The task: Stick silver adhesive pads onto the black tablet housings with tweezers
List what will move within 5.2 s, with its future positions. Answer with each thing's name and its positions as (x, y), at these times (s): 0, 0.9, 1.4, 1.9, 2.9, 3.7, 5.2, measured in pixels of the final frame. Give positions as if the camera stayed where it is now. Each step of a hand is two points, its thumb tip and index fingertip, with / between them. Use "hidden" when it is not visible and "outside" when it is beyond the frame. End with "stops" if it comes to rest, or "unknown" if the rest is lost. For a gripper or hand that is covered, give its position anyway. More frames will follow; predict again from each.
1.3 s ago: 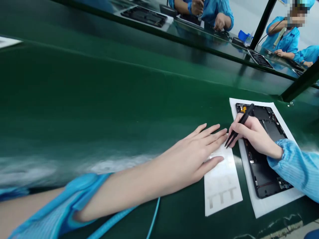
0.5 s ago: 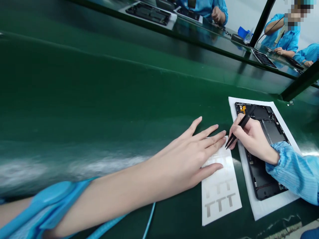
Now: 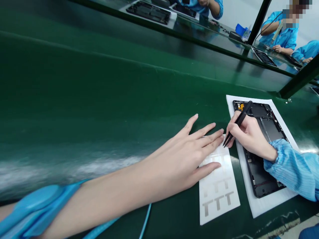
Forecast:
black tweezers: (238, 123) (235, 122) (315, 193) (308, 206) (306, 209) (301, 202) (307, 216)
silver T-shaped adhesive pad: hidden (224, 149) (265, 190) (259, 192) (258, 190) (256, 190) (261, 192)
left hand: (224, 161)/(226, 136) (222, 162)/(229, 135) (235, 195)/(244, 191) (252, 205)/(257, 210) (255, 205)/(257, 203) (252, 215)/(251, 206) (239, 187)/(255, 192)
right hand: (225, 127)/(230, 131) (213, 126)/(226, 130) (286, 184)/(292, 192) (276, 186)/(283, 205) (275, 188)/(282, 208) (270, 188)/(275, 204) (270, 196)/(277, 214)

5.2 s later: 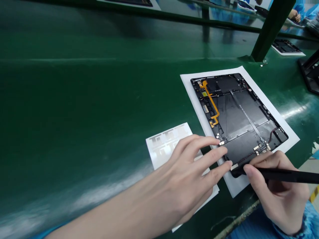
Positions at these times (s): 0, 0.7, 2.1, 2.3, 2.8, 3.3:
black tweezers: (282, 175) (278, 157) (276, 145) (275, 147) (257, 146) (253, 142)
left hand: (207, 170)/(230, 167) (206, 181)/(227, 176) (209, 170)/(231, 166) (214, 171)/(231, 168) (202, 64)/(196, 62) (201, 70)/(189, 76)
right hand: (243, 167)/(252, 183) (247, 167)/(250, 168) (253, 146)/(254, 154) (254, 146)/(255, 153) (244, 141)/(244, 146) (241, 140)/(237, 144)

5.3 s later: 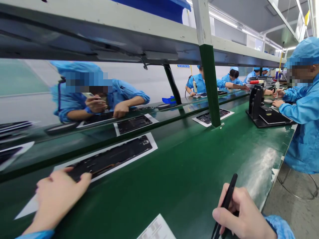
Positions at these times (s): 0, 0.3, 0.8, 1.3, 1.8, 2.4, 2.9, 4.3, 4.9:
black tweezers: (225, 204) (224, 209) (191, 153) (166, 158) (181, 135) (181, 131) (177, 130) (268, 187) (152, 216)
black tablet housing on white sheet: (102, 163) (98, 167) (87, 169) (57, 185) stops
black tablet housing on white sheet: (212, 117) (212, 117) (212, 117) (212, 117) (212, 117) (194, 124) (194, 125) (228, 185) (205, 202)
left hand: (85, 168)/(64, 171) (104, 168)/(93, 164) (118, 168)/(112, 163) (128, 169)/(126, 167) (135, 169)/(132, 168) (138, 170)/(135, 169) (140, 170)/(136, 169) outside/(158, 221) outside/(176, 200)
right hand: (208, 215)/(220, 215) (206, 229)/(221, 223) (182, 157)/(189, 161) (167, 166)/(172, 160) (181, 144)/(183, 138) (184, 135)/(187, 130) (179, 136)/(182, 131) (267, 181)/(258, 191) outside/(155, 228)

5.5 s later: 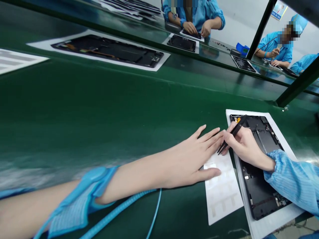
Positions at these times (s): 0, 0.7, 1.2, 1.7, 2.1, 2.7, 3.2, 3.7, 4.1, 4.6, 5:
black tweezers: (232, 134) (231, 132) (291, 170) (310, 211) (305, 213) (304, 215) (304, 215) (296, 202) (296, 203) (296, 203) (297, 206)
silver T-shaped adhesive pad: hidden (218, 157) (252, 172) (258, 189) (255, 195) (254, 196) (255, 194) (254, 192) (254, 193) (257, 195) (256, 195)
left hand: (221, 173)/(226, 138) (221, 172)/(229, 139) (224, 167)/(233, 141) (244, 194)/(252, 203) (242, 198)/(249, 207) (244, 199)/(249, 206) (248, 201)/(254, 207) (251, 199)/(250, 210) (251, 199)/(253, 209) (237, 190)/(252, 195) (235, 189)/(251, 197)
right hand: (219, 135)/(226, 140) (215, 138)/(224, 141) (267, 172)/(271, 175) (279, 187)/(286, 206) (274, 192)/(281, 210) (271, 193)/(279, 213) (270, 194)/(278, 211) (264, 189)/(271, 204) (264, 190)/(270, 204) (267, 188)/(275, 208) (265, 192)/(273, 209)

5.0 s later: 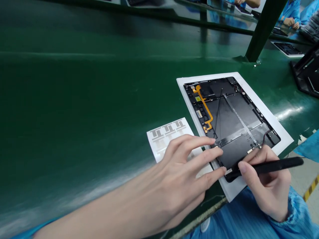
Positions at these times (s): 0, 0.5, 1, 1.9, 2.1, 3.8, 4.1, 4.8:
black tweezers: (269, 167) (271, 175) (270, 162) (260, 159) (276, 153) hidden hidden hidden
black tablet housing on white sheet: (230, 122) (230, 122) (230, 122) (230, 122) (230, 122) (227, 118) (186, 56) (122, 16)
left hand: (202, 176)/(224, 173) (204, 178)/(226, 179) (207, 186)/(222, 185) (212, 186)/(223, 181) (206, 184)/(226, 179) (215, 60)/(198, 58) outside (145, 47)/(140, 25)
right hand: (237, 164)/(246, 178) (236, 175)/(244, 181) (247, 172)/(252, 169) (235, 167)/(243, 167) (249, 156)/(255, 160) unknown

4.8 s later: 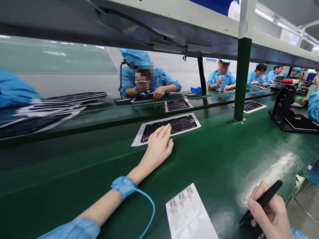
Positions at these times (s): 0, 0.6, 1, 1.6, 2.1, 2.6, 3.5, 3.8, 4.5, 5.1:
black tweezers: hidden (216, 153) (214, 163) (214, 165) (214, 165) (215, 164) (213, 117) (218, 114) (215, 113) (203, 114)
black tablet housing on white sheet: (168, 128) (123, 141) stops
black tablet housing on white sheet: (250, 106) (250, 106) (250, 106) (250, 106) (250, 106) (250, 106) (250, 106) (250, 106) (227, 110) (217, 113)
left hand: (175, 136)/(174, 127) (190, 199)/(208, 185) (189, 200)/(212, 201) (189, 201)/(213, 202) (190, 201)/(213, 202) (186, 200)/(211, 197) (185, 194)/(203, 177) (185, 196)/(205, 177) (178, 194)/(200, 174) (182, 193)/(202, 180)

